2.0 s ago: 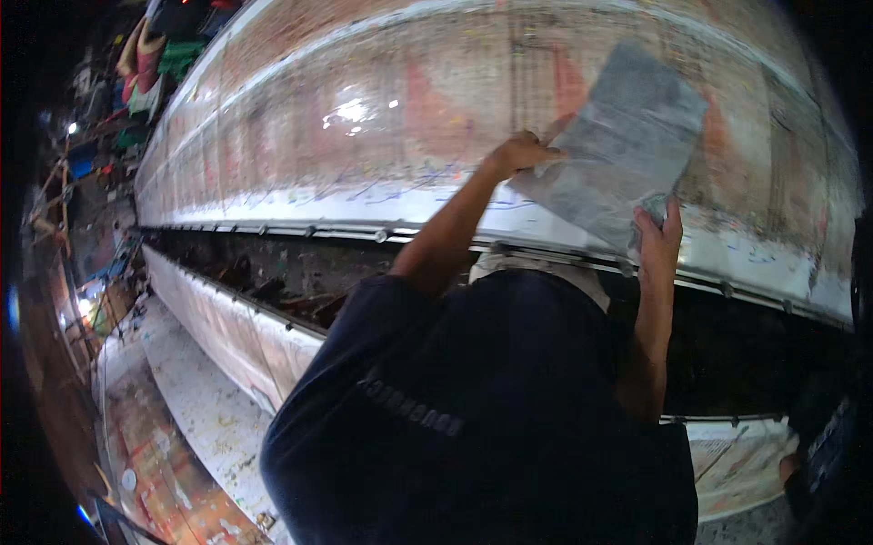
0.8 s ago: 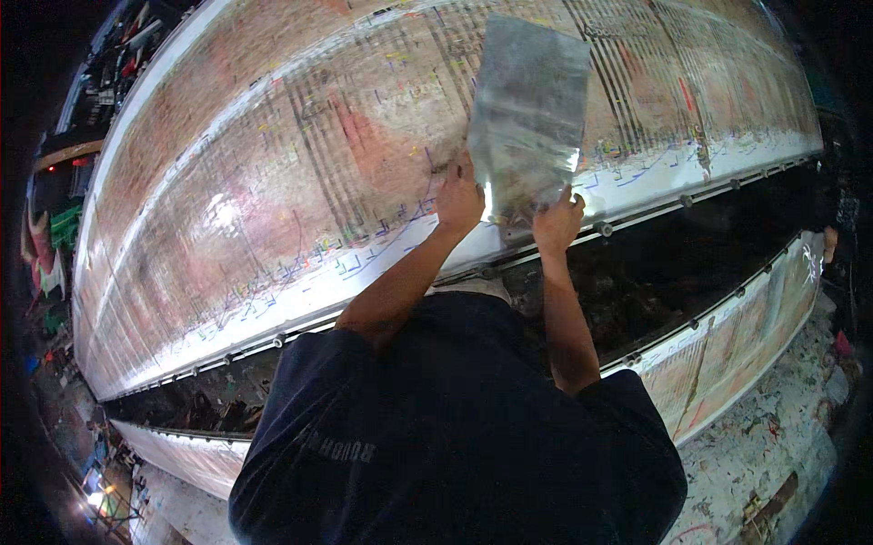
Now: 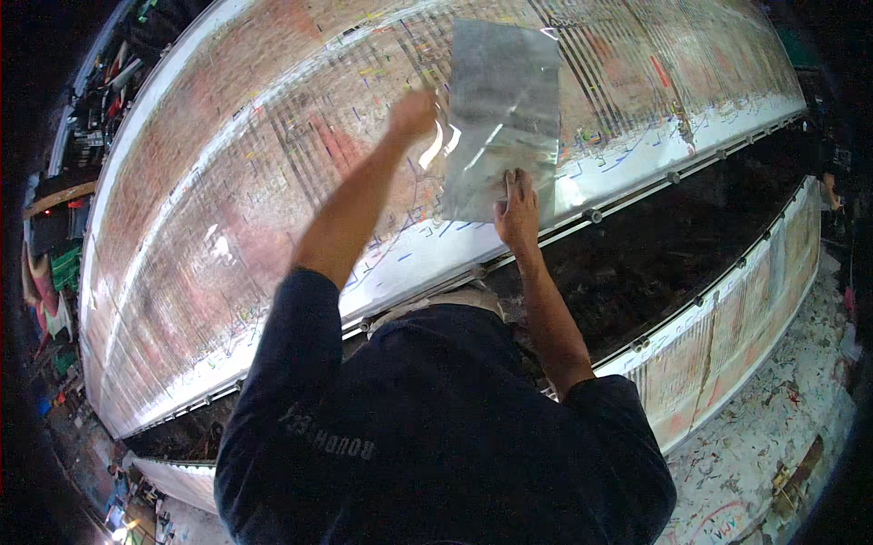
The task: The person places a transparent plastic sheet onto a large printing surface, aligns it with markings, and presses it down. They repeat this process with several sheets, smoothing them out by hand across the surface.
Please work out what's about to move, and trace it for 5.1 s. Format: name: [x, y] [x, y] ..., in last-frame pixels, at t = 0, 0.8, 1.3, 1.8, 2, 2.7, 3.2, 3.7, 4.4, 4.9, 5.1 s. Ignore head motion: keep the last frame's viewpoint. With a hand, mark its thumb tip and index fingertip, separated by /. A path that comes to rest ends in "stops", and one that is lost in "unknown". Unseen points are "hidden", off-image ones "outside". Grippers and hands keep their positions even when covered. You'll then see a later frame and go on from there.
stack of translucent gray plastic sheets: [502, 123] [486, 131] [486, 131] [486, 131] [486, 131] [486, 131] [486, 131] [486, 131] [486, 131] [491, 121] [520, 121]
clear plastic sheet: [471, 129] [236, 295] [278, 284] [253, 268] [257, 268] [261, 268] [257, 274] [257, 276] [273, 258] [360, 184] [360, 184]
left hand: [430, 108]/[431, 103] [301, 224]/[286, 207] [293, 244]/[295, 247] [278, 275]/[275, 273] [283, 276]/[277, 275] [286, 277]/[280, 274] [283, 280]/[278, 277] [286, 281]/[280, 278] [308, 239]/[287, 223] [361, 200]/[339, 194] [456, 171]/[426, 161]
right hand: [498, 200]/[509, 172] [294, 180]/[283, 176] [370, 255]/[372, 253] [347, 234]/[354, 229] [355, 237]/[361, 231] [361, 245]/[367, 238] [360, 243]/[364, 240] [360, 243]/[363, 241] [420, 217]/[425, 213] [528, 186]/[561, 170] [553, 190]/[566, 178]

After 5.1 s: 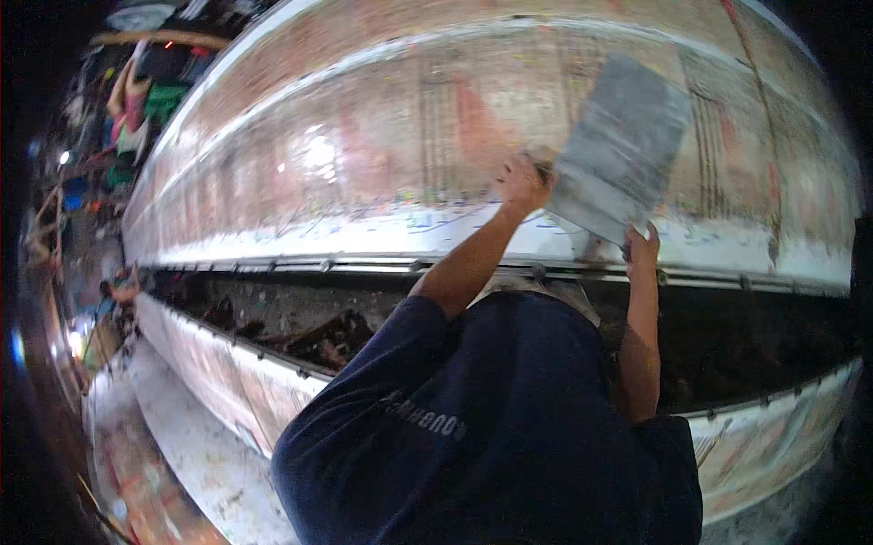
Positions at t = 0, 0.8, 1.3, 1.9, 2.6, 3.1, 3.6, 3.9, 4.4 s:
stack of translucent gray plastic sheets: [619, 150] [750, 136] [740, 134] stops
clear plastic sheet: hidden hidden hidden hidden hidden [727, 133] [732, 132] [742, 146] [792, 93]
left hand: [545, 176]/[521, 156] [703, 163]/[706, 120] [702, 173]/[702, 136] [709, 178]/[709, 147] [711, 179]/[705, 147] [711, 171]/[694, 143] [736, 165]/[724, 153] [745, 97]/[744, 100] unknown
right hand: [628, 227]/[644, 223] [762, 197]/[779, 177] [739, 192]/[747, 180] [697, 141]/[696, 147] [694, 140]/[695, 146] [698, 144]/[696, 147] [744, 152]/[739, 154] [776, 187]/[765, 186] unknown

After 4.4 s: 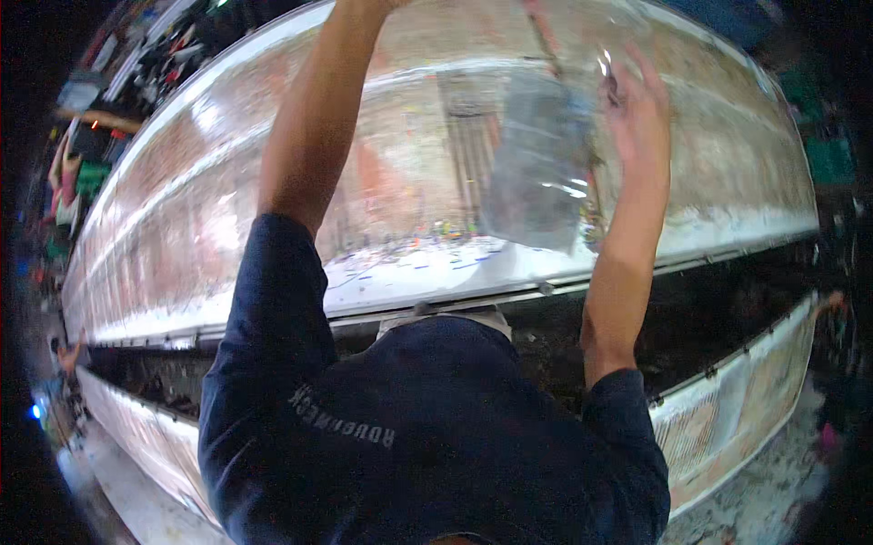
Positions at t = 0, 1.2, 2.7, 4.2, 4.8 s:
clear plastic sheet: [525, 75] [282, 219] [275, 228] [275, 207] [268, 201]
left hand: outside [274, 253]/[273, 253] [271, 256]/[268, 254] [258, 182]/[249, 161] [300, 192]/[295, 172]
right hand: [619, 61]/[618, 49] [340, 256]/[351, 251] [339, 259]/[351, 257] [314, 295]/[297, 254] [315, 296]/[299, 259]

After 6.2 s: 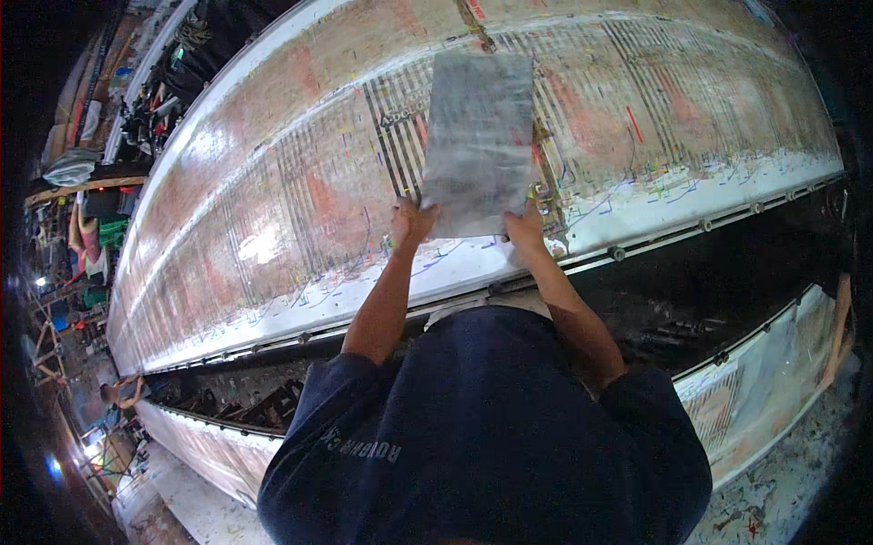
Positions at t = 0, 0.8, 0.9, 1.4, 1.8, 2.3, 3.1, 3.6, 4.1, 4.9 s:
stack of translucent gray plastic sheets: [479, 144] [567, 122] [565, 122] [575, 125] stops
clear plastic sheet: hidden hidden hidden hidden [574, 128] [572, 120] [532, 122] [340, 195] [342, 220] [337, 228]
left hand: [435, 212]/[410, 199] [526, 193]/[510, 156] [526, 193]/[510, 156] [528, 170]/[518, 163] [535, 172]/[531, 182] [540, 191]/[533, 173] [474, 122]/[484, 104] [308, 185]/[311, 185] [324, 256]/[317, 261] [322, 261]/[314, 265]
right hand: [506, 214]/[516, 205] [591, 210]/[614, 197] [592, 210]/[615, 197] [599, 201]/[614, 192] [542, 197]/[545, 197] [612, 89]/[614, 86] [528, 178]/[545, 168] [384, 204]/[384, 202] [399, 247]/[405, 243] [389, 260]/[401, 252]

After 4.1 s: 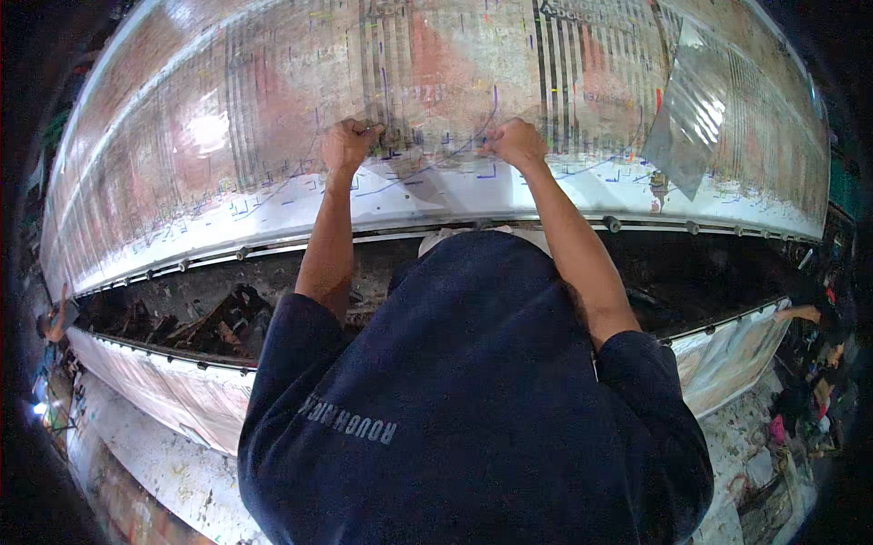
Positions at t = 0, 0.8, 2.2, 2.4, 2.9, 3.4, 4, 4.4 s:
clear plastic sheet: [434, 89] [430, 97] [442, 85] [438, 82] [421, 69] hidden hidden hidden
left hand: [381, 129]/[363, 134] [378, 135]/[361, 138] [447, 80]/[431, 46] [447, 81]/[429, 44] [528, 90]/[519, 75] [634, 147]/[629, 120] [620, 139]/[609, 128] [620, 130]/[621, 139]
right hand: [490, 143]/[496, 140] [481, 154]/[496, 150] [488, 153]/[497, 139] [483, 150]/[491, 138] [645, 158]/[644, 156] [641, 149]/[640, 136] [642, 164]/[643, 145] [645, 158]/[651, 145]

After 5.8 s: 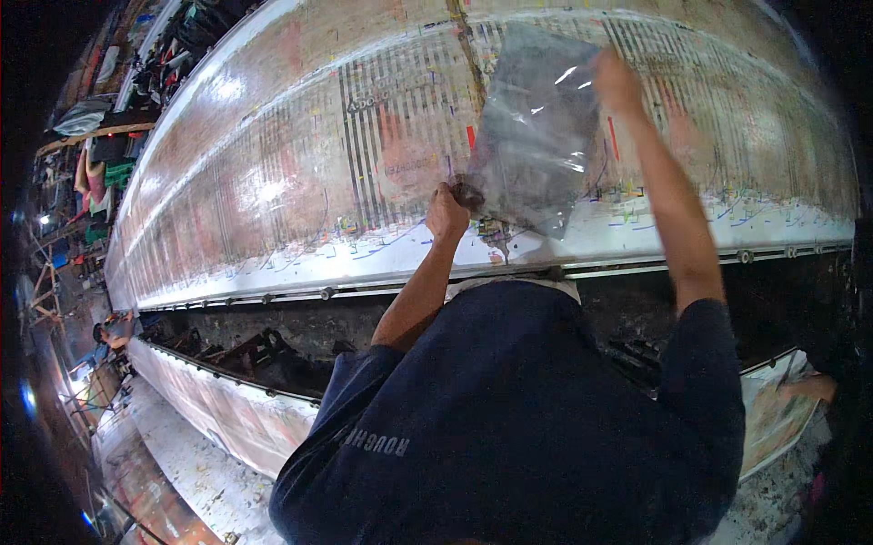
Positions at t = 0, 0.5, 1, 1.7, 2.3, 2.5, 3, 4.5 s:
clear plastic sheet: [540, 134] hidden hidden [430, 151] [389, 166] [392, 166] [392, 170] [400, 154]
left hand: [470, 204]/[451, 192] [480, 202]/[453, 189] [460, 158]/[472, 165] [392, 148]/[399, 137] [353, 212]/[349, 214] [357, 210]/[351, 213] [359, 209]/[351, 214] [396, 171]/[382, 151]

